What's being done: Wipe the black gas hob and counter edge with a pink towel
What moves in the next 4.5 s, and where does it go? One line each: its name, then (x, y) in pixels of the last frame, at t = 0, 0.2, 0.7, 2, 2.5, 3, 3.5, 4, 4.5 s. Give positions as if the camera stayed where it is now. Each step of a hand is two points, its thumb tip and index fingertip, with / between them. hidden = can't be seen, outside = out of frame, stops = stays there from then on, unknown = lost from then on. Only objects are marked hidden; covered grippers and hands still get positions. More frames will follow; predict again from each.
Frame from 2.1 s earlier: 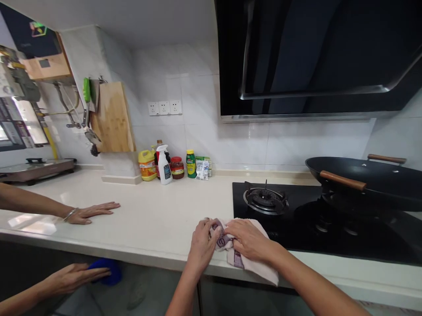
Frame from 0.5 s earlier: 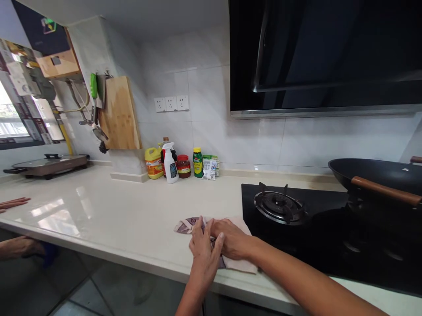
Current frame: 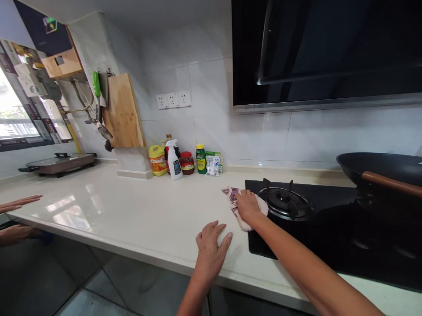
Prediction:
pink towel with purple pattern: (245, 208) (246, 208) (255, 237) (270, 225) (303, 247) (268, 250) (290, 255) (368, 276) (368, 281)
right hand: (239, 204)/(236, 198) (239, 204)/(237, 198) (249, 231)/(242, 225) (261, 218)/(257, 212) (297, 237)/(286, 226) (257, 243)/(249, 233) (285, 247)/(273, 234) (364, 263)/(343, 244) (359, 272)/(340, 251)

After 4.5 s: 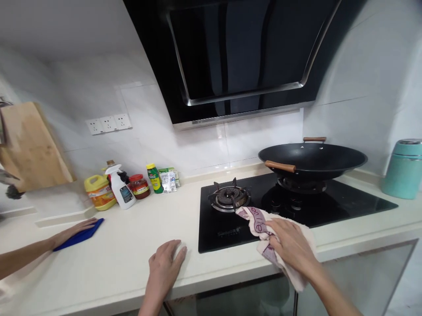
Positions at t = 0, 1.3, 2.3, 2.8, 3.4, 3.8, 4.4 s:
pink towel with purple pattern: (278, 241) (321, 237) (216, 271) (235, 258) (255, 244) (209, 251) (209, 243)
right hand: (273, 236)/(263, 226) (319, 230)/(312, 220) (214, 249)/(208, 247) unknown

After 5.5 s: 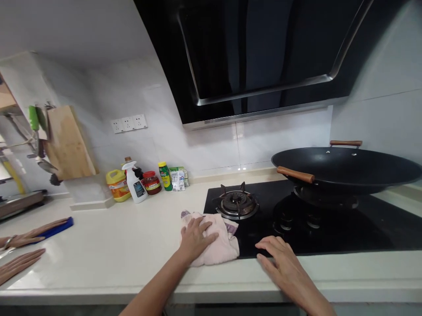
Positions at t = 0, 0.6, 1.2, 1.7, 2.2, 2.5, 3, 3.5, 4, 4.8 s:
pink towel with purple pattern: (211, 239) (205, 210) (199, 255) (185, 231) (197, 206) (196, 213) (192, 246) (192, 229) (188, 211) (163, 261)
left hand: (215, 233)/(211, 224) (210, 204)/(207, 202) (199, 250)/(200, 238) (190, 226)/(188, 220) (202, 201)/(200, 199) (201, 209)/(200, 209) (193, 243)/(194, 239) (195, 226)/(196, 221) (191, 207)/(190, 205) (163, 255)/(166, 250)

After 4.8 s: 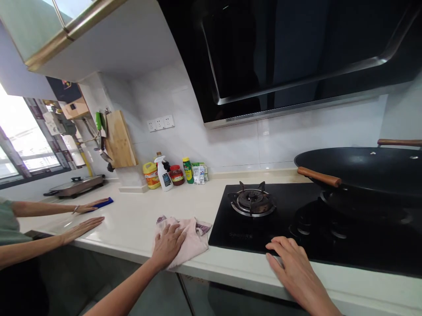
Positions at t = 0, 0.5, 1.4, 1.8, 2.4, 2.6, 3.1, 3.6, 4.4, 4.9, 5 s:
pink towel with purple pattern: (183, 240) (201, 221) (252, 235) (263, 239) (216, 236) (215, 237) (262, 276) (248, 275) (162, 254) (223, 269) (234, 270)
left hand: (183, 235)/(186, 231) (208, 212)/(209, 212) (274, 245)/(274, 232) (286, 254)/(286, 237) (222, 237)/(223, 226) (223, 240)/(222, 228) outside/(291, 283) (251, 298)/(253, 268) (153, 266)/(161, 245) (220, 289)/(225, 259) (238, 295)/(240, 261)
right hand: (269, 254)/(266, 251) (270, 251)/(266, 250) (277, 246)/(274, 246) (285, 240)/(281, 236) (278, 243)/(277, 240) (278, 242)/(277, 240) (282, 244)/(279, 241) (283, 245)/(281, 244) (280, 246)/(278, 246) (283, 245)/(280, 242) (287, 246)/(283, 243)

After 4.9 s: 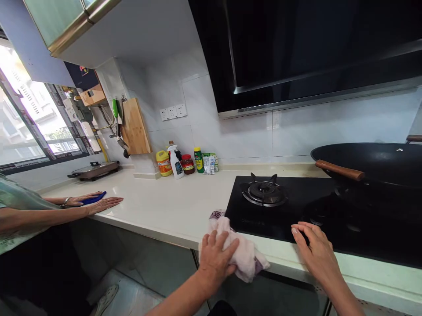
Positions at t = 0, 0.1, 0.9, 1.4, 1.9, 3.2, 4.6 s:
pink towel with purple pattern: (235, 248) (245, 250) (284, 260) (258, 253) (290, 257) hidden outside
left hand: (231, 265)/(237, 240) (248, 271)/(252, 242) (272, 292)/(282, 260) (229, 219)/(234, 215) (233, 224)/(234, 217) (233, 221)/(233, 216) (234, 221)/(233, 216)
right hand: (295, 230)/(291, 228) (300, 231)/(295, 229) (260, 272)/(261, 242) (232, 265)/(224, 236) (275, 273)/(267, 244) unknown

